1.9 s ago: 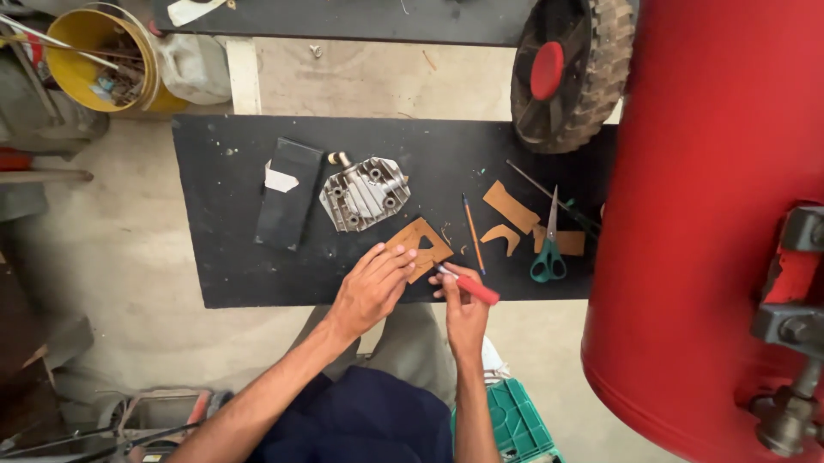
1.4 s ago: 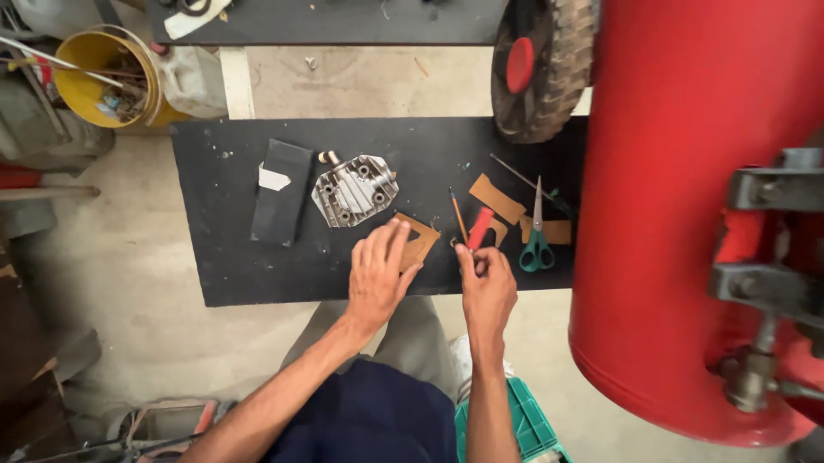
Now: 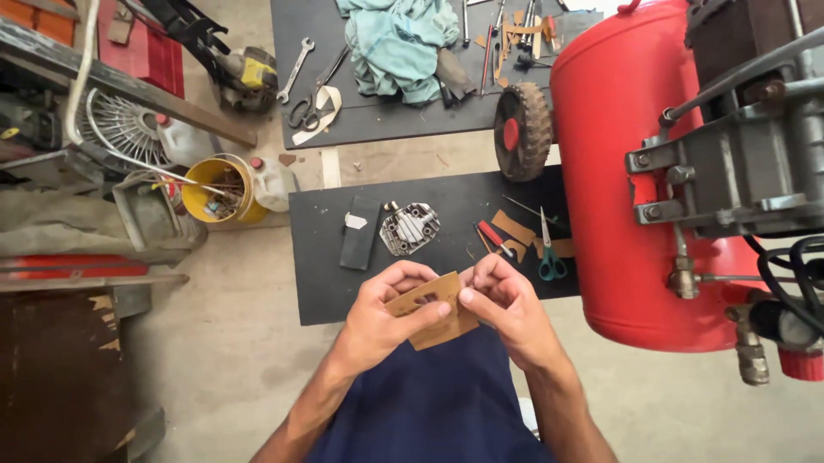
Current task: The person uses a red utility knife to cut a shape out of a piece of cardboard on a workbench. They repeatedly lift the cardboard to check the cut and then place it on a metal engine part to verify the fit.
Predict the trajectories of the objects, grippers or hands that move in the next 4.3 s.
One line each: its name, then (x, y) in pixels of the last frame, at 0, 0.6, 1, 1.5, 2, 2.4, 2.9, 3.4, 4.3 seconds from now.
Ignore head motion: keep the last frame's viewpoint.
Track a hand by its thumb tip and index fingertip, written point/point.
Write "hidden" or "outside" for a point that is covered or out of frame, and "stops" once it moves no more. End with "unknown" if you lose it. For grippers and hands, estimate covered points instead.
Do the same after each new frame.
square cardboard gasket: (433, 311) (432, 299) (439, 304) (442, 285) (436, 284) (431, 284) (436, 272) (443, 255) (439, 272)
left hand: (450, 311)/(440, 278) (430, 286)/(429, 284) (440, 289)/(441, 283) (438, 272)/(441, 271) (427, 280)/(430, 272) (419, 277)/(416, 269) (425, 268)/(411, 265) (451, 275)/(441, 276) (451, 285)/(443, 279)
right hand: (459, 291)/(472, 283) (447, 294)/(470, 284) (455, 291)/(478, 281) (458, 280)/(470, 257) (451, 279)/(458, 267) (455, 286)/(458, 268) (455, 282)/(464, 266) (460, 274)/(457, 257) (469, 280)/(471, 267)

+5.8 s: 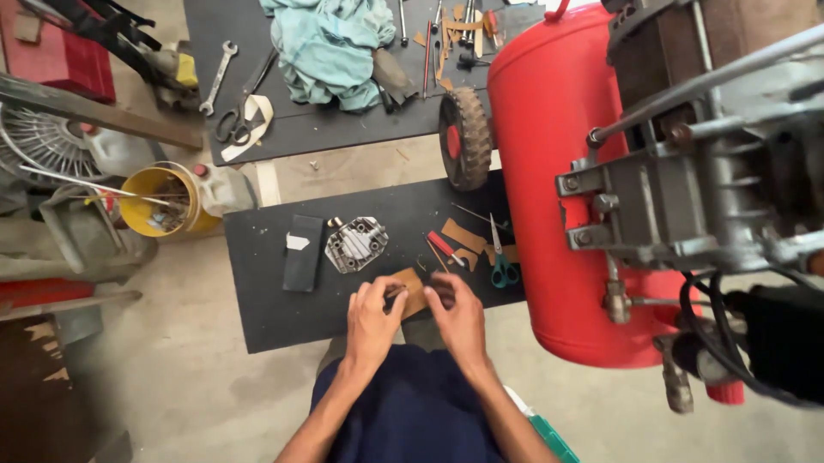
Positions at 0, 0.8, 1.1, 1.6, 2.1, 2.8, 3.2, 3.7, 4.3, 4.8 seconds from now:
red utility knife: (444, 247) (450, 235) (449, 263) (439, 290) (435, 294) (428, 296) (429, 298) (428, 294) (430, 303) (429, 305)
square cardboard gasket: (406, 293) (401, 289) (401, 283) stops
right hand: (426, 289)/(432, 276) (458, 258)/(463, 247) (435, 280)/(438, 271) (427, 285)/(433, 281) (424, 286)/(431, 288) (420, 285)/(427, 289) (420, 288)/(427, 294) (421, 285)/(425, 294) (423, 292)/(430, 300) (423, 294)/(429, 302)

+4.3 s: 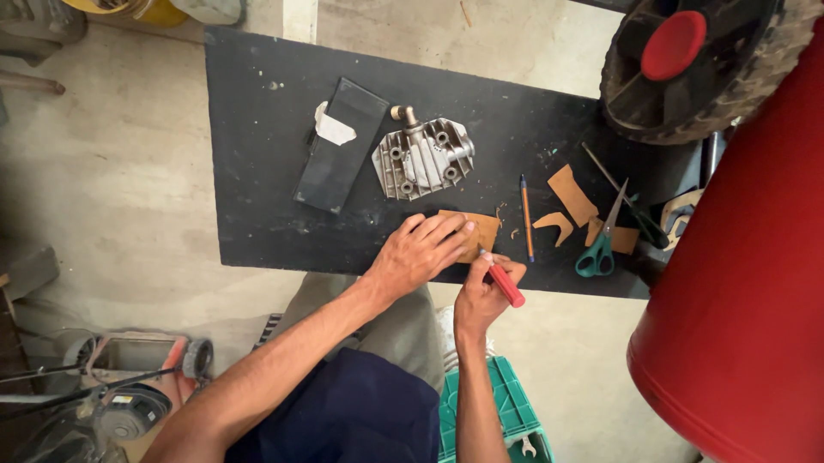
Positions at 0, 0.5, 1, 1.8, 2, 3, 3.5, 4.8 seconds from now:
red utility knife: (502, 280) (499, 283) (497, 286) (502, 278) (565, 278) (662, 285) stops
square cardboard gasket: (467, 235) (467, 236) (467, 236) (469, 237) (469, 239) (553, 352) outside outside
left hand: (469, 248)/(473, 228) (469, 248)/(473, 227) (469, 246)/(473, 226) (471, 249)/(474, 228) (470, 252)/(477, 227) (584, 400)/(551, 283) outside outside
right hand: (487, 254)/(492, 267) (486, 256)/(491, 269) (484, 259)/(488, 271) (488, 257)/(492, 267) (545, 262)/(541, 270) (569, 337)/(568, 316) outside outside

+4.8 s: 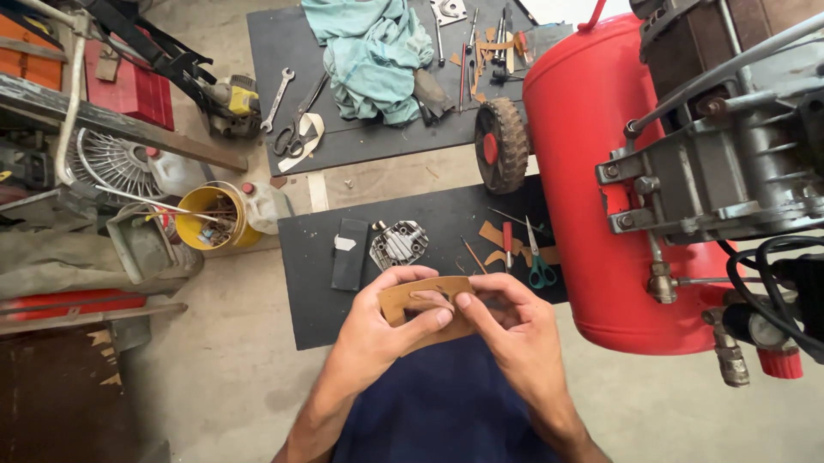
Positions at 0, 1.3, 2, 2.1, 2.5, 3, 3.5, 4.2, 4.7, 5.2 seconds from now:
square cardboard gasket: (431, 310) (439, 320) (438, 331) (437, 331) (433, 326) (439, 309) (445, 324) (443, 327) (444, 302) (436, 298)
curved cardboard cutout: hidden hidden hidden hidden hidden hidden hidden hidden (469, 304) (461, 286)
left hand: (448, 316)/(436, 278) (445, 315)/(439, 323) (450, 326)/(446, 329) (447, 326)/(444, 325) (444, 324)/(442, 319) (438, 312)/(432, 301) (450, 314)/(452, 307) (445, 323)/(447, 324) (435, 302)/(441, 312) (436, 290)/(431, 256)
right hand: (462, 300)/(462, 289) (462, 314)/(459, 302) (463, 314)/(456, 315) (462, 317)/(455, 317) (458, 311)/(448, 309) (471, 299)/(478, 282) (466, 310)/(467, 297) (461, 321)/(472, 302) (503, 284)/(508, 262) (450, 294)/(453, 292)

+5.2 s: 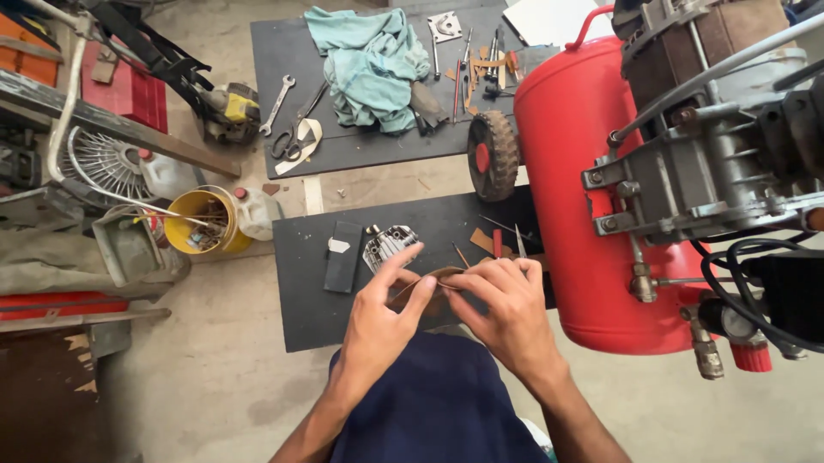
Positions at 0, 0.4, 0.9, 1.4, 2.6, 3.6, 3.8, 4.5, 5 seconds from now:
square cardboard gasket: (431, 291) (425, 279) (441, 287) (446, 274) (457, 323) (418, 287) (413, 283) stops
finned metal engine part: (390, 248) (390, 248) (390, 248) (390, 248) (391, 245) (414, 280) (411, 276) stops
curved cardboard cutout: (453, 287) (489, 263) (522, 242) stops
left hand: (431, 283)/(427, 250) (409, 262)/(414, 263) (423, 283)/(425, 275) (436, 281)/(434, 272) (397, 274)/(396, 225) (421, 241)/(417, 254) (409, 256)/(411, 265) (388, 274)/(386, 268) (387, 276)/(384, 275)
right hand: (444, 287)/(447, 284) (451, 289)/(446, 282) (473, 281)/(465, 278) (461, 273)/(458, 266) (471, 334)/(476, 331) (431, 280)/(434, 274) (426, 275)/(428, 269) (425, 290)/(438, 286) (427, 294)/(439, 291)

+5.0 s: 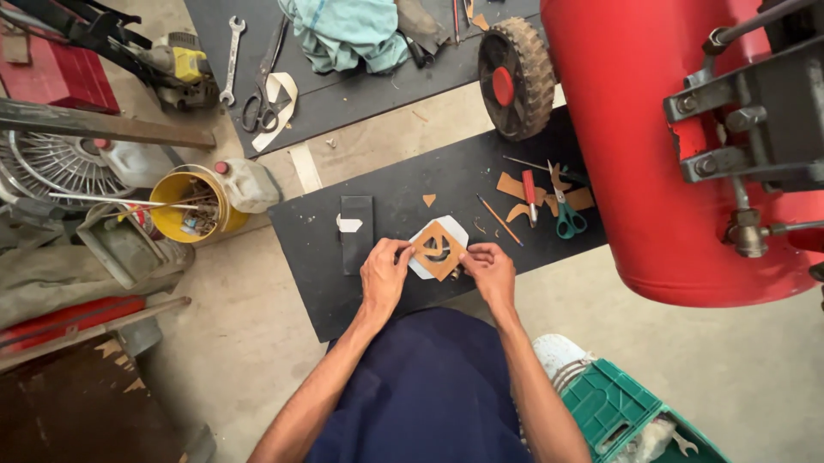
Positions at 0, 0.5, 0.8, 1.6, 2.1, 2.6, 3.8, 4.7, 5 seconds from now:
square cardboard gasket: (438, 251) (447, 241) (481, 248) (442, 259) stops
left hand: (413, 249)/(410, 248) (414, 241)/(416, 224) (416, 243)/(419, 237) (423, 265)/(429, 240) (420, 268)/(418, 255) (422, 271)/(415, 256) stops
right hand: (458, 256)/(470, 249) (470, 252)/(476, 250) (485, 278)/(486, 272) (446, 284)/(459, 285) (444, 273)/(465, 277) (444, 276)/(454, 278) (444, 275)/(454, 279) (440, 274)/(452, 279) (460, 275)/(482, 257)

